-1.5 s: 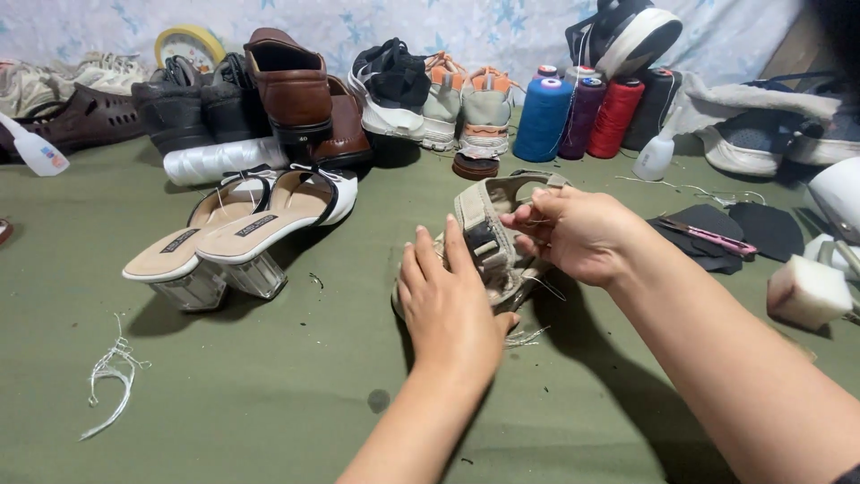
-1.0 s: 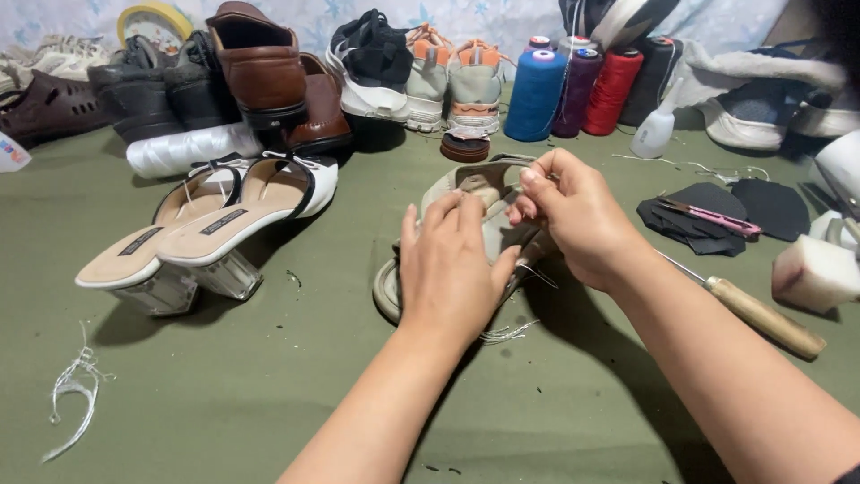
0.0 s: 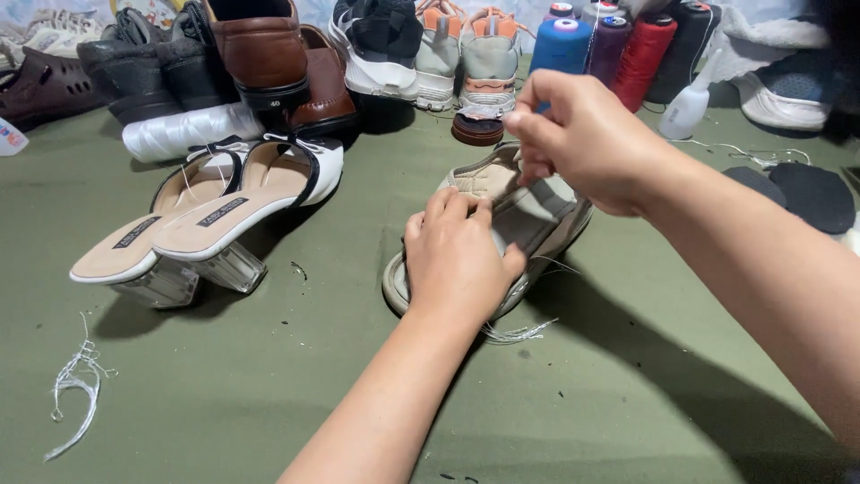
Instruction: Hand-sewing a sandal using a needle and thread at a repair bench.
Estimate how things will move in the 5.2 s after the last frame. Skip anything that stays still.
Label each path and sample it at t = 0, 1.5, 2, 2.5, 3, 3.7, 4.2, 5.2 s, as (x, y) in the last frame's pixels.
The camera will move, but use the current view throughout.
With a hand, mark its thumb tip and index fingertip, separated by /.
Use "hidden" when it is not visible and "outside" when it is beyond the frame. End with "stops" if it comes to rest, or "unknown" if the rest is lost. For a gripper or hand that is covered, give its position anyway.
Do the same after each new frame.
beige strapped sandal: (504, 229) (501, 230) (512, 231) (495, 227) (501, 232) (494, 243) stops
wooden-handled sewing awl: (780, 303) (780, 303) (780, 303) (780, 303) (727, 266) (539, 211) (537, 211) (533, 216)
white sewing thread: (544, 258) (556, 263) (556, 257) (542, 264) (525, 272) (531, 265) stops
left hand: (511, 251)/(487, 210) (505, 238)/(490, 208) (507, 237)/(491, 207) (501, 229)/(498, 210) (484, 221)/(479, 223) (454, 201)/(471, 190) (453, 220)/(475, 204) (478, 208)/(480, 205)
right hand: (510, 111)/(527, 130) (543, 133)/(537, 153) (577, 109)/(573, 121) (497, 206)/(495, 243) (729, 271)/(730, 262) (558, 216)/(535, 213) (566, 218)/(540, 218) (560, 223)/(537, 222)

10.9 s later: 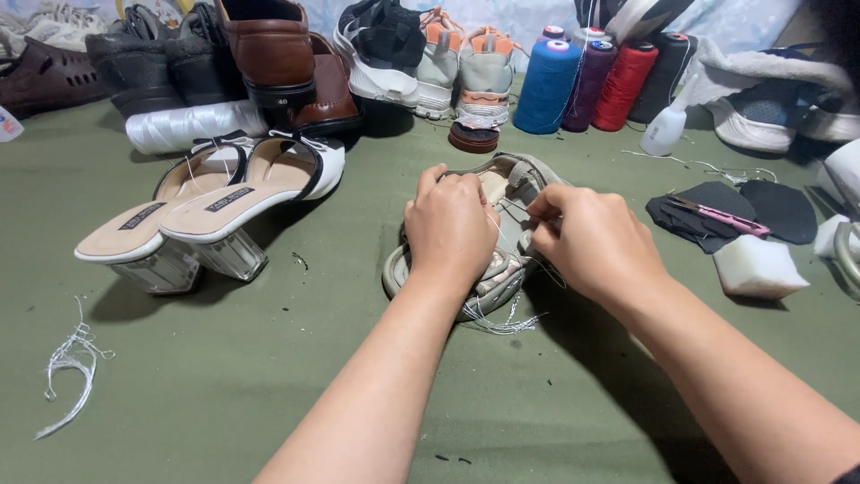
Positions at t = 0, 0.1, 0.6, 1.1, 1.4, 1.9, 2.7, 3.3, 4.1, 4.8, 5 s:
beige strapped sandal: (499, 239) (500, 239) (501, 240) (499, 242) (499, 241) (497, 243) (504, 236) (504, 228) (480, 235) (485, 231) (495, 241)
wooden-handled sewing awl: (529, 214) (531, 215) (524, 213) (528, 205) (537, 204) (536, 205) (549, 199) (656, 233) hidden hidden (632, 270)
left hand: (482, 210)/(478, 211) (482, 209)/(478, 211) (483, 209)/(477, 211) (481, 199)/(480, 200) (480, 191)/(484, 194) (482, 192)/(485, 195) (496, 172)/(498, 176) (497, 205)/(490, 180) (492, 205)/(467, 189) (474, 191)/(425, 151) (496, 181)/(475, 165)
right hand: (549, 227)/(538, 222) (551, 231)/(540, 227) (542, 225)/(533, 220) (537, 219)/(536, 221) (538, 216)/(538, 219) (538, 215)/(540, 220) (548, 213)/(550, 216) (646, 245)/(647, 240) (510, 188)/(515, 193) (510, 189)/(513, 196) (512, 194)/(512, 183)

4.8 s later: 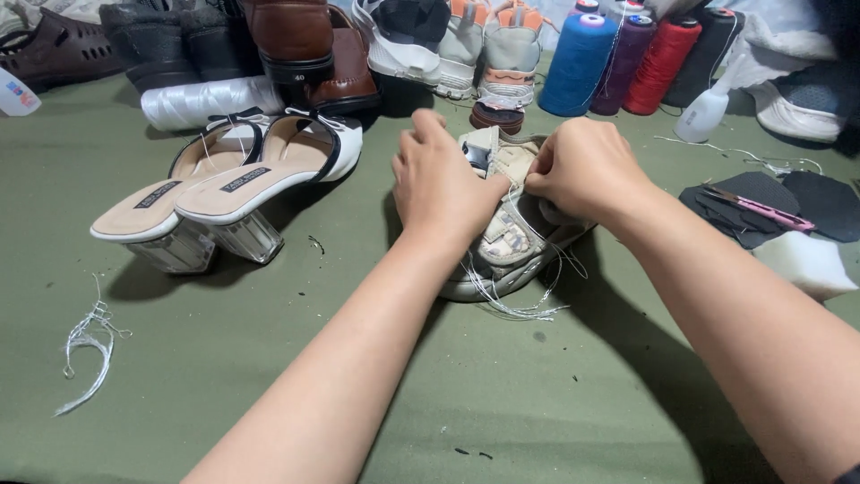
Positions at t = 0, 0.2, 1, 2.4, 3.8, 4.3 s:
wooden-handled sewing awl: hidden (689, 271) (689, 271) (700, 253) (565, 192) (567, 186)
left hand: (498, 177)/(447, 133) (522, 166)/(500, 149) (498, 194)/(485, 188) (483, 189)/(489, 188) (490, 192)/(491, 185) (491, 184)/(489, 175)
right hand: (535, 175)/(538, 182) (537, 180)/(537, 169) (530, 188)/(535, 187) (695, 255)/(695, 245) (574, 205)/(570, 199) (573, 198)/(569, 194)

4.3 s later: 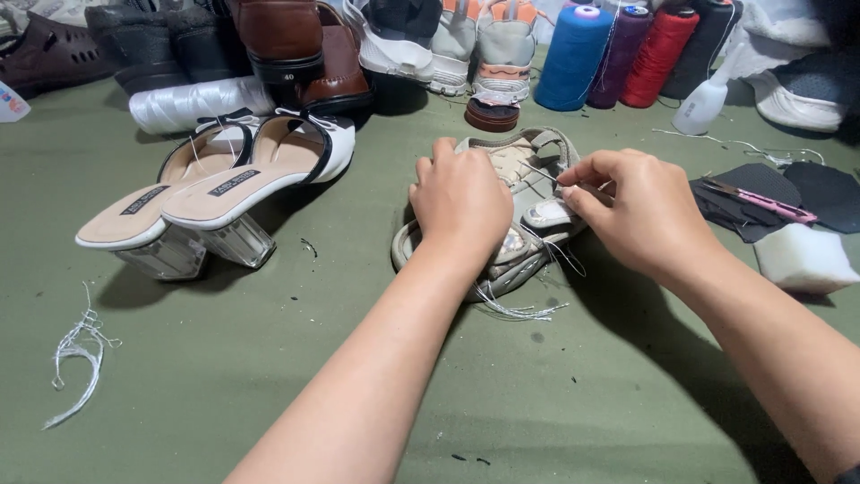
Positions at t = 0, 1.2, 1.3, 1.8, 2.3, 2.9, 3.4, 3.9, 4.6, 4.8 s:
right hand: (569, 193)/(565, 189) (591, 195)/(577, 196) (591, 194)/(574, 195) (579, 195)/(569, 194) (574, 189)/(563, 187) (596, 201)/(583, 201) (582, 195)/(570, 197) (584, 197)/(577, 198) (575, 191)/(564, 193) (577, 189)/(567, 190)

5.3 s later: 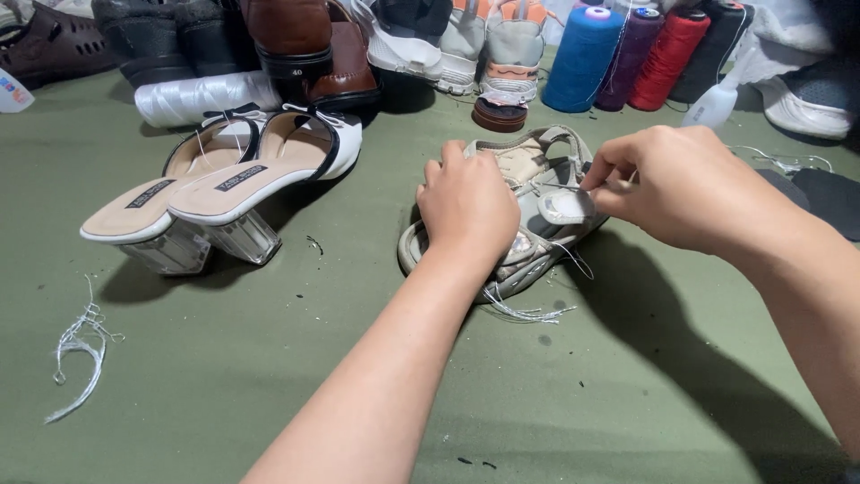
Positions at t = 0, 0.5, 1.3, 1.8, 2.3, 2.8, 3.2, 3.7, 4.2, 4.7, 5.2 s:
right hand: (603, 196)/(596, 198) (600, 191)/(588, 192) (593, 168)/(598, 190) (595, 191)/(609, 194) (587, 178)/(600, 181) (585, 184)/(592, 191) (584, 191)/(589, 194) (579, 191)/(587, 199) (579, 190)/(582, 195) (585, 194)/(589, 198) (589, 199)/(598, 201)

